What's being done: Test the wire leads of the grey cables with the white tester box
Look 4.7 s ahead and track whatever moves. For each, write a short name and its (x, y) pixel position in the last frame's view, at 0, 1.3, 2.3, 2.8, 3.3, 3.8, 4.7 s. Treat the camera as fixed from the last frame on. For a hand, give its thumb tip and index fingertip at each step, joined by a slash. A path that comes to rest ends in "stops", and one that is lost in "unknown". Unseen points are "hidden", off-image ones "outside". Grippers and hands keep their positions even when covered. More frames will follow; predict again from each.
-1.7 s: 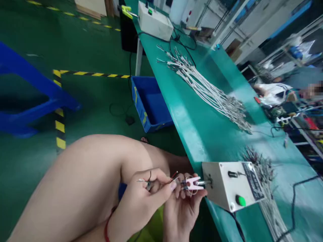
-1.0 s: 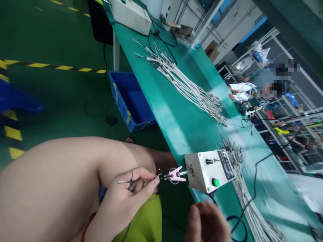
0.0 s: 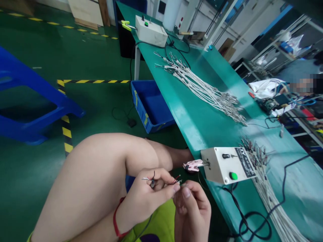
grey cable with coloured wire leads: (157, 184) (157, 182) (154, 182) (151, 175) (158, 180) (165, 201) outside
right hand: (184, 188)/(182, 187) (180, 188)/(182, 187) (178, 186)/(181, 184) (181, 180)/(178, 179) (181, 180)/(183, 180) (192, 197)/(193, 197) outside

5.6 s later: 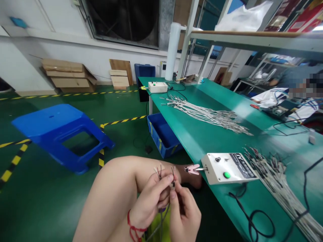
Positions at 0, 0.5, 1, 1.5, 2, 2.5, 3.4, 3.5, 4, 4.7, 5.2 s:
grey cable with coloured wire leads: (166, 207) (163, 204) (163, 200) (166, 190) (164, 189) (164, 187) (164, 179) (165, 178) (165, 172) (167, 171) (168, 172)
left hand: (175, 175)/(173, 181) (173, 173)/(167, 181) (177, 189)/(172, 199) (184, 191)/(181, 195) (180, 187)/(177, 190) (178, 185)/(172, 187) (179, 179)/(177, 182) (179, 176)/(177, 180) (176, 170)/(174, 173) (177, 170)/(177, 171) (178, 173)/(178, 171)
right hand: (172, 193)/(171, 187) (171, 189)/(169, 189) (179, 184)/(177, 197) (183, 191)/(183, 188) (179, 186)/(179, 185) (182, 186)/(181, 188) (184, 184)/(184, 182) (191, 184)/(188, 180) (196, 176)/(196, 173) (199, 175)/(197, 170) (199, 176)/(197, 170)

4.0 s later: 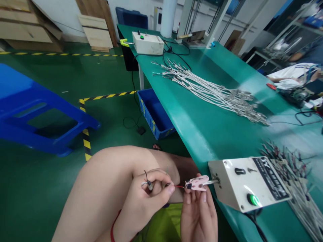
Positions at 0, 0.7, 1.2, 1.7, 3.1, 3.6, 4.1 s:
grey cable with coloured wire leads: (154, 187) (158, 188) (160, 189) (161, 188) (162, 188) (162, 186) (155, 198)
left hand: (173, 185)/(169, 189) (175, 185)/(175, 189) (176, 188)/(176, 191) (175, 188)/(176, 190) (178, 186)/(176, 189) (176, 184)/(175, 188) (174, 198)/(171, 204)

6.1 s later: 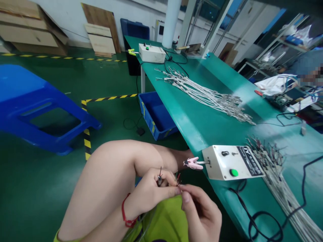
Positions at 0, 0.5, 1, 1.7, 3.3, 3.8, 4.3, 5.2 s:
grey cable with coloured wire leads: (164, 184) (161, 178) (159, 165) (163, 167) hidden (164, 168) (160, 176) outside
left hand: (182, 191)/(175, 193) (179, 182)/(173, 186) (172, 163)/(171, 166) (175, 167)/(176, 167) unknown
right hand: (182, 192)/(180, 191) (183, 185)/(181, 183) (202, 168)/(193, 164) (201, 166)/(193, 164) unknown

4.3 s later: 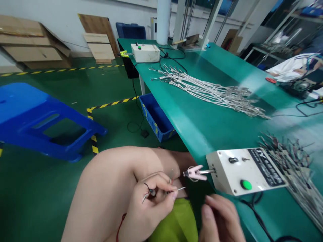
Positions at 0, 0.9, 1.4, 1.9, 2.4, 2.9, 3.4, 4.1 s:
grey cable with coloured wire leads: (155, 193) hidden outside (158, 219) (151, 190) (154, 179) (153, 180) (157, 180)

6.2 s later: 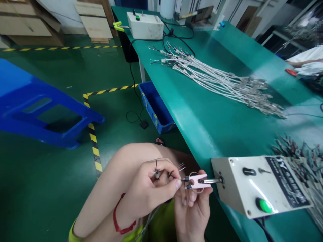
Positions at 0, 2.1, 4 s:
grey cable with coloured wire leads: (160, 177) (162, 181) outside
right hand: (210, 185)/(198, 175) (232, 209)/(269, 206) (173, 238)/(177, 222)

